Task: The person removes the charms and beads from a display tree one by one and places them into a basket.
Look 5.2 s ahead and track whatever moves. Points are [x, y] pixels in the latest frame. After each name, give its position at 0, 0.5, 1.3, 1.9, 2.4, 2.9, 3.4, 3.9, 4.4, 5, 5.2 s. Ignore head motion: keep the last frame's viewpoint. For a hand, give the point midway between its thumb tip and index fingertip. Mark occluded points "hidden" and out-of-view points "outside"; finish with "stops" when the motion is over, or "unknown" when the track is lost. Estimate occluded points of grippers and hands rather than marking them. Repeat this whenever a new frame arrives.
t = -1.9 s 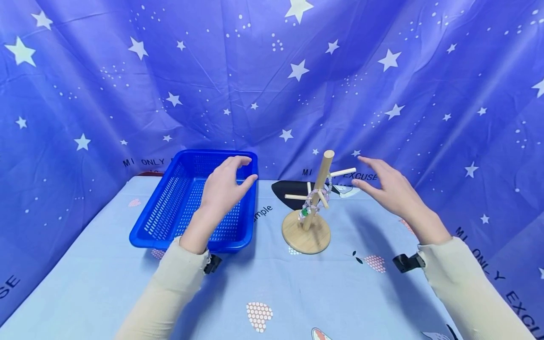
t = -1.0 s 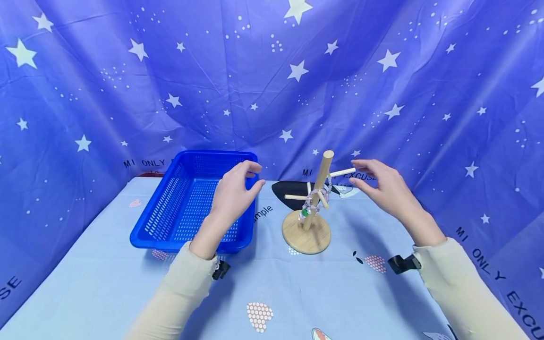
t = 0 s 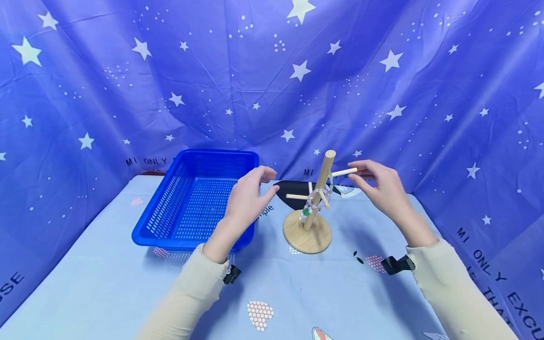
left hand: [281, 181] [286, 184] [298, 191] [310, 198] [317, 200] [322, 204] [323, 207] stops

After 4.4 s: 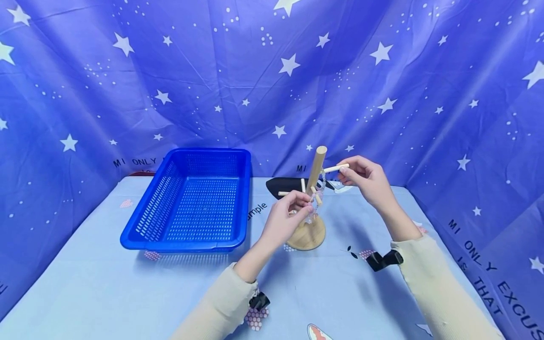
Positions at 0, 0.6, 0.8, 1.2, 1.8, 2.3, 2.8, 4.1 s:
pale pink beaded bracelet: [311, 200] [312, 203] [313, 205] [314, 207] [314, 210] [314, 210] [311, 210] [299, 204]
left hand: [317, 205] [317, 206] [318, 206] [319, 207] [319, 207] [319, 208] [317, 206] [303, 198]

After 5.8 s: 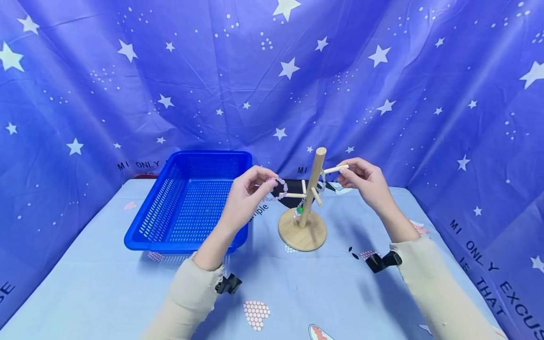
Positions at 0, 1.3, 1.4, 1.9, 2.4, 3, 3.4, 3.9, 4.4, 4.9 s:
pale pink beaded bracelet: [277, 189] [258, 157] [256, 154] [248, 152] [236, 159] [236, 173] [232, 180] [231, 186] stops
left hand: [279, 179] [259, 146] [258, 143] [249, 143] [237, 152] [238, 166] [235, 173] [235, 180] stops

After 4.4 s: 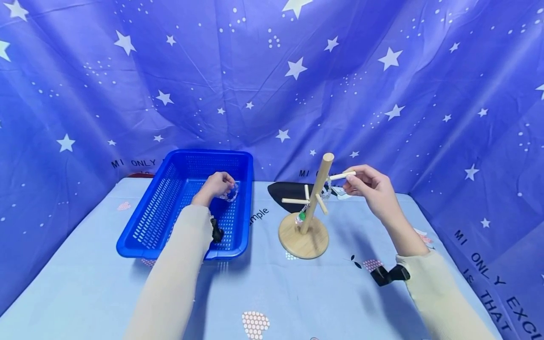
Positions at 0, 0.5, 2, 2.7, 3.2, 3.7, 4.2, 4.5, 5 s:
left hand: [235, 186] [233, 185] [244, 139] [271, 153] [291, 185] [300, 213] [299, 215] [301, 212] [307, 215]

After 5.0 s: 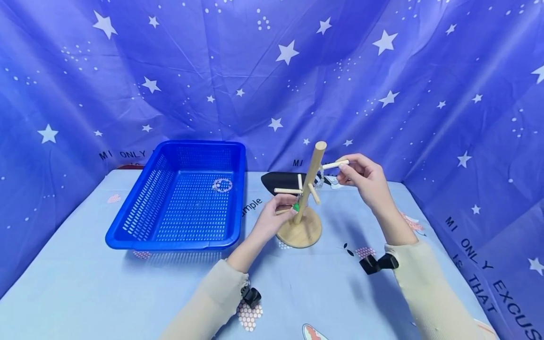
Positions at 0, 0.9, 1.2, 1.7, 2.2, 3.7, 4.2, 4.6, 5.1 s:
green and white keychain charm: [296, 208] [296, 211] [293, 212] [285, 212] [279, 210] [256, 194] [242, 177] [233, 163] [215, 152]
left hand: [300, 206] [306, 198] [303, 196] [294, 197] [287, 196] [262, 172] [245, 152] [232, 136] [214, 130]

